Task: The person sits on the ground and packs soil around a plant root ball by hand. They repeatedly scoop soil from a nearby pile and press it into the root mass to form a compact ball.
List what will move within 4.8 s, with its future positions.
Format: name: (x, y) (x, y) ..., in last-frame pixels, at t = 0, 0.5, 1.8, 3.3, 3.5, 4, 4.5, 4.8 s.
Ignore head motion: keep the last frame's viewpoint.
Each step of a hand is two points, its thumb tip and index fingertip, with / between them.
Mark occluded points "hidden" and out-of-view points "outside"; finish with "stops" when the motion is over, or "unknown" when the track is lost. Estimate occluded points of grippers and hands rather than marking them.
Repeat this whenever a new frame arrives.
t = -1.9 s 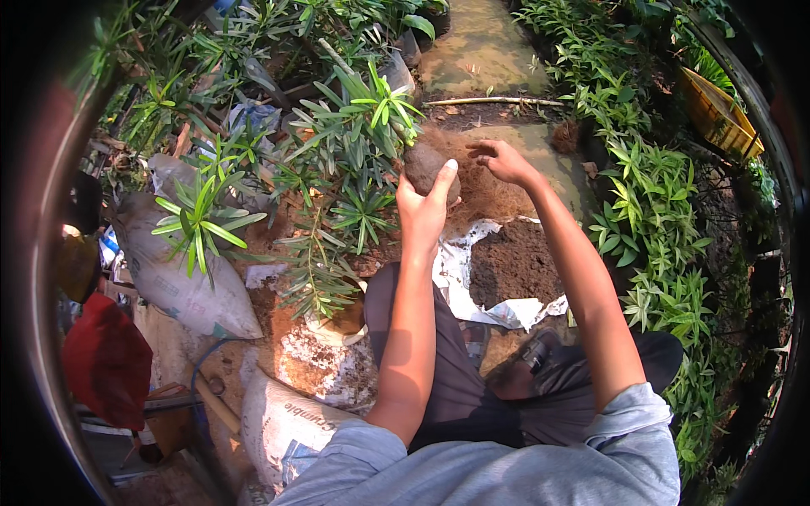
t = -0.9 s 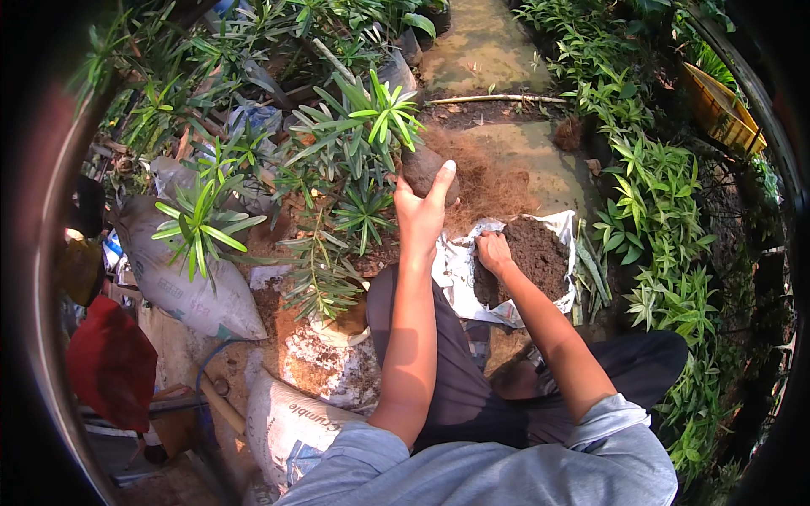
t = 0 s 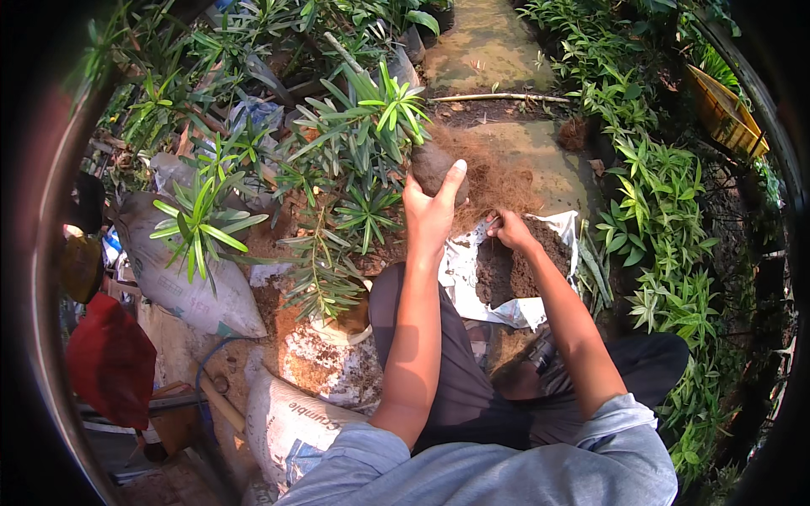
right hand: (490, 233)/(489, 222) (493, 199)/(492, 190) (498, 278)/(507, 238) (498, 250)/(498, 237) (497, 239)/(497, 224) (492, 228)/(496, 221) (491, 155)/(479, 146) (488, 151)/(486, 126)

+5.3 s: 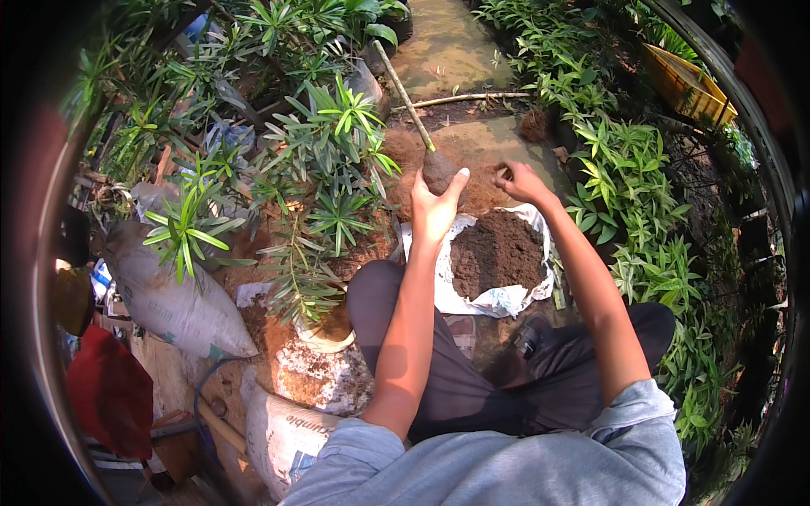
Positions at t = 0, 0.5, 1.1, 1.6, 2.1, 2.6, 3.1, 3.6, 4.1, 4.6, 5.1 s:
soil root ball with bare stem: (439, 171) (455, 175) (463, 185) (480, 195) (492, 210) (475, 211) (471, 215) (475, 210) (489, 207) stops
left hand: (463, 171)/(448, 168) (481, 179)/(463, 175) (490, 188)/(475, 184) (502, 200)/(490, 196) (462, 180)/(503, 201) (442, 188)/(484, 197) (439, 192)/(482, 198) (448, 190)/(481, 194) (470, 184)/(491, 191) (467, 187)/(486, 196) (460, 187)/(491, 195)
right hand: (491, 188)/(497, 173) (504, 277)/(510, 258) (520, 237)/(518, 232) (528, 203)/(520, 215) (538, 182)/(542, 216) (528, 184)/(519, 190) (540, 176)/(540, 205) (539, 186)/(522, 188) (536, 202)/(526, 202) stops

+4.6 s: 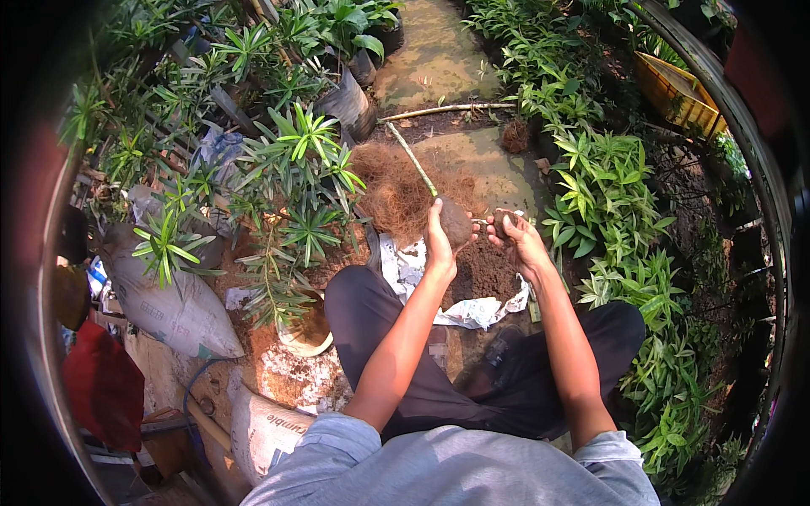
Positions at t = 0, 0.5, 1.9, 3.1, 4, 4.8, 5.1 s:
soil root ball with bare stem: (454, 223) (453, 223) (494, 227) (480, 236) (481, 232) (485, 237) (489, 251)
left hand: (435, 200)/(456, 209) (428, 201)/(461, 208) (472, 227)/(455, 214) (423, 223)/(473, 214) (423, 233)/(469, 222) (423, 228)/(471, 218) (445, 223)/(497, 223)
right hand: (505, 215)/(497, 214) (503, 217)/(496, 210) (476, 225)/(500, 216) (467, 236)/(481, 205) (460, 238)/(470, 220) (476, 230)/(483, 217) (487, 225)/(483, 242)

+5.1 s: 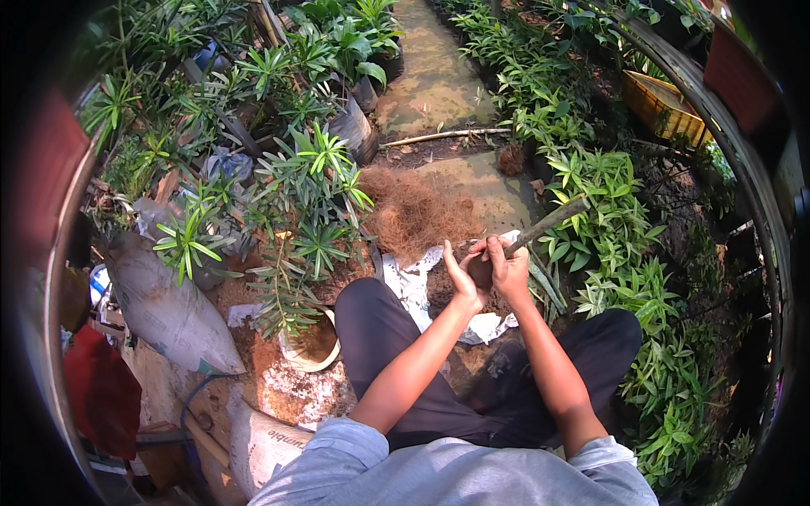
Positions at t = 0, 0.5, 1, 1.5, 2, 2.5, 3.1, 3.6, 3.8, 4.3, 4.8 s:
soil root ball with bare stem: (489, 264) (490, 268) (486, 263) (480, 270) (481, 275) (494, 266) (487, 274) (478, 258) (471, 268) (484, 265) (483, 276)
left hand: (446, 239)/(495, 238) (462, 232)/(503, 241) (454, 239)/(492, 234) (451, 249)/(487, 245) (463, 245)/(493, 238) (462, 242)/(495, 247) (459, 244)/(498, 244) (437, 246)/(475, 238) (450, 247)/(480, 241) (460, 250)/(485, 246) (470, 246)/(481, 252)
right hand: (487, 238)/(483, 255) (489, 253)/(482, 263) (465, 253)/(471, 243) (465, 256)/(476, 258) (461, 265)/(471, 256) (493, 245)/(497, 248) (474, 256)/(482, 252) (480, 242)/(487, 237) (456, 258)/(468, 247) (484, 240)/(490, 244) (466, 263)/(472, 263)

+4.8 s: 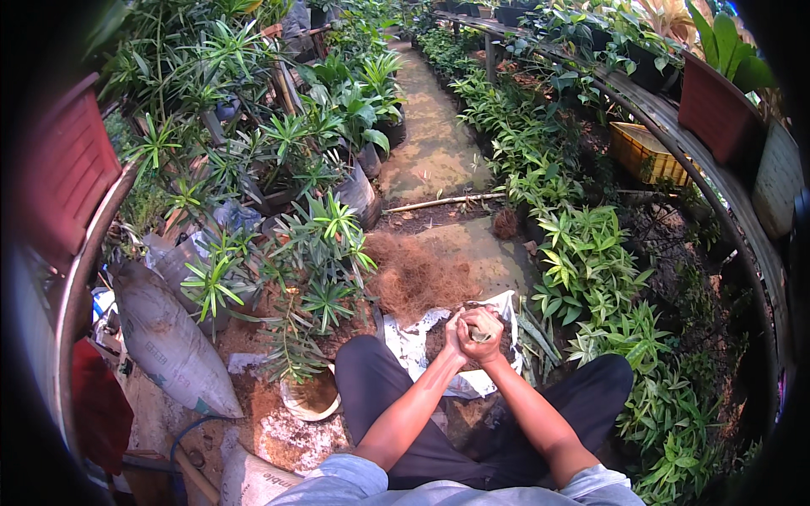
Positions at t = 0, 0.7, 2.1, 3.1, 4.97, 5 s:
soil root ball with bare stem: (476, 333) (472, 328) (420, 299) (416, 298) (427, 300) (426, 299)
left hand: (464, 306)/(474, 311) (452, 305)/(486, 303) (390, 295)/(414, 288) (388, 295)/(409, 288) (399, 295)/(417, 289) (399, 294)/(417, 288)
right hand: (460, 321)/(465, 321) (454, 322)/(461, 312) (466, 359)/(481, 332) (464, 354)/(473, 331) (489, 343)/(489, 326) (489, 339)/(489, 324)

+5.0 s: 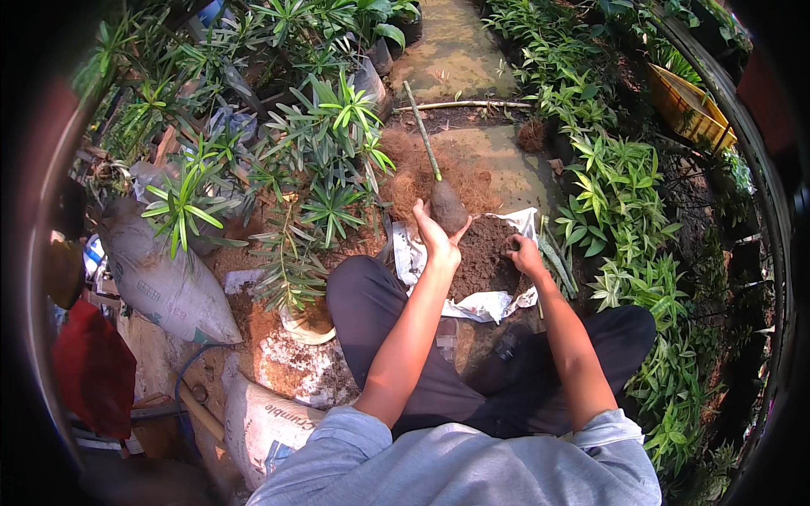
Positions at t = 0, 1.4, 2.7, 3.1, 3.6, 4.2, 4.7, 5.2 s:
soil root ball with bare stem: (448, 207) (461, 213) (427, 197) (427, 198) (433, 199) (438, 202) stops
left hand: (418, 200)/(437, 194) (439, 198)/(460, 201) (400, 191)/(419, 186) (400, 192)/(420, 184) (408, 190)/(427, 184) (415, 192)/(433, 189) stops
right hand: (505, 256)/(506, 240) (500, 267)/(508, 249) (474, 229)/(469, 224) (470, 224)/(465, 217) (495, 224)/(498, 214) (503, 277)/(503, 255) (515, 240)/(518, 228) (489, 288)/(505, 238)

